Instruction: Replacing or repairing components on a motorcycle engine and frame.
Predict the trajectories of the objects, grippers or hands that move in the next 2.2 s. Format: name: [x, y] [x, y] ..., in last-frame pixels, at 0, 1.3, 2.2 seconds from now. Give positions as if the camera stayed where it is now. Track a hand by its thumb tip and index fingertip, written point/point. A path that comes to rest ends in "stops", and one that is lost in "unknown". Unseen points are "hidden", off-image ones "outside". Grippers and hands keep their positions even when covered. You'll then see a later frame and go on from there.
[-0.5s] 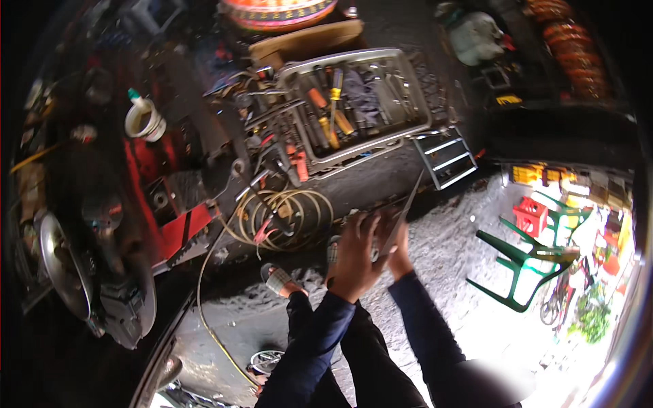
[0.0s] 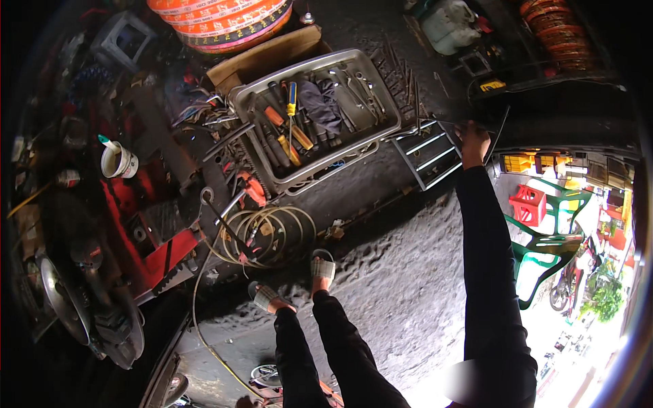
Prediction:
long thin metal tool: [496, 138] [416, 109] hidden
left hand: [262, 396]/[249, 391] outside [311, 406]/[307, 404]
right hand: [471, 119]/[466, 119] [438, 104]/[432, 97] [380, 297]/[383, 295]

